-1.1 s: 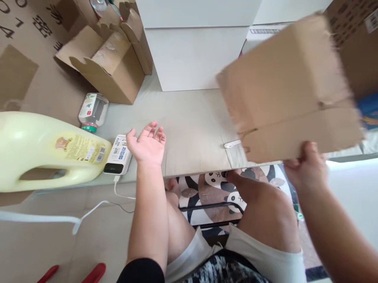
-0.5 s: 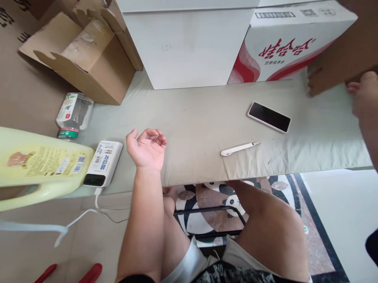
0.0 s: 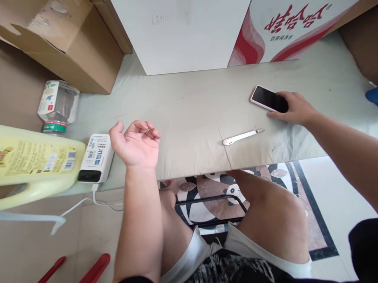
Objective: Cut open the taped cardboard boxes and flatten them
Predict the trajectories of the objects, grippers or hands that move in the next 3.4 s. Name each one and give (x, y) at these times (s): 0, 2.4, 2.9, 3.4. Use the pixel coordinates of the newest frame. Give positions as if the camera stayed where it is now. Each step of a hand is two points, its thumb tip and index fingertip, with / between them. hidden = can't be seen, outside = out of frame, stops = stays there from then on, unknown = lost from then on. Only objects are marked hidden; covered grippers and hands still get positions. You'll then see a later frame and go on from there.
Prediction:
smartphone in a pale pink case: (270, 100) (278, 100) stops
left hand: (120, 119)/(139, 131) (145, 116)/(162, 132) (141, 119)/(165, 131) (142, 118)/(160, 131)

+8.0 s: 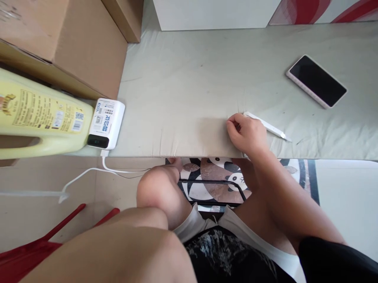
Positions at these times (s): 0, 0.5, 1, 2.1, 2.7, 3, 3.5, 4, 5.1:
small taped cardboard box with torn flaps: (68, 46) (68, 46) (68, 46) (68, 46) (68, 46) (2, 13) (160, 108) (199, 105) (207, 108)
right hand: (230, 123)/(227, 125) (230, 123)/(227, 126) (229, 123)/(227, 125) (210, 128)/(211, 131) (58, 91)/(50, 87) (58, 80)/(47, 68) (206, 130)/(213, 126) (259, 142)/(271, 113) (260, 137)/(243, 120)

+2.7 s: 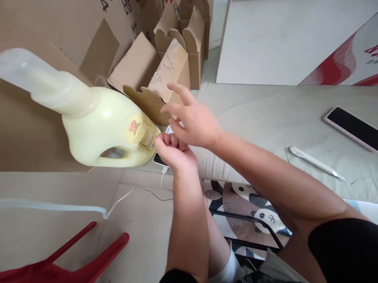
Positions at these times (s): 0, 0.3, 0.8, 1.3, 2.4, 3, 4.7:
small taped cardboard box with torn flaps: (159, 82) (162, 81) (246, 138) (246, 139) (250, 137) (240, 129) (253, 103)
left hand: (161, 133)/(164, 148) (152, 139)/(155, 154) (156, 132)/(164, 133) (216, 111)/(232, 106) (232, 115)/(234, 106) (228, 111)/(237, 104) (220, 117)/(227, 131)
right hand: (174, 120)/(164, 117) (174, 114)/(164, 105) (305, 159)/(326, 157) (342, 174)/(367, 152) (344, 169)/(317, 153) (323, 158)/(303, 148) unknown

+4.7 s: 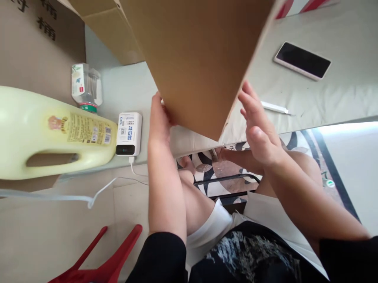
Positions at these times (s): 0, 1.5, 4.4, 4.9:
small taped cardboard box with torn flaps: (198, 63) (210, 95) hidden (205, 81)
white utility knife: (274, 108) (264, 107) (270, 113) (269, 101)
left hand: (157, 88)/(173, 102) (187, 85)/(184, 74) unknown

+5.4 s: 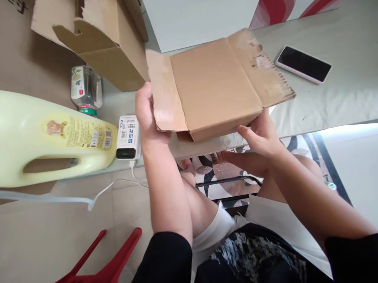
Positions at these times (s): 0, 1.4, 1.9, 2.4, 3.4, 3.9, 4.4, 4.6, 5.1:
small taped cardboard box with torn flaps: (216, 86) (238, 76) (234, 105) (213, 71) hidden hidden outside stops
smartphone in a pale pink case: (303, 64) (303, 64) (303, 64) (303, 64) (303, 64) (303, 64) (303, 64) (305, 53) (297, 53)
left hand: (147, 75)/(169, 85) (173, 87)/(175, 77) unknown
right hand: (234, 127)/(235, 113) (289, 106)/(288, 104) (315, 112)/(302, 108) (297, 113)/(296, 105) unknown

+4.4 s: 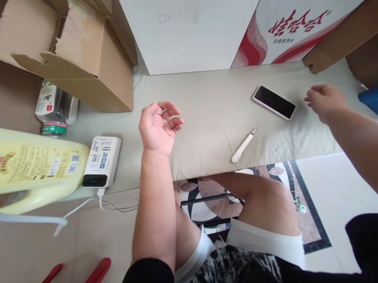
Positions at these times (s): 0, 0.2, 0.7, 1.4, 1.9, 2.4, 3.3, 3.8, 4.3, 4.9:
smartphone in a pale pink case: (274, 102) (277, 103) (268, 103) (271, 107) (274, 108) (277, 110) (275, 110) (276, 111) (277, 111) (266, 112)
left hand: (152, 95)/(169, 106) (154, 95)/(173, 107) (149, 99)/(168, 108) (156, 102)/(174, 110) (165, 103)/(176, 115) (165, 105)/(177, 115) (163, 105)/(176, 116) (164, 108)/(175, 117) (163, 106)/(175, 116) (150, 107)/(164, 116)

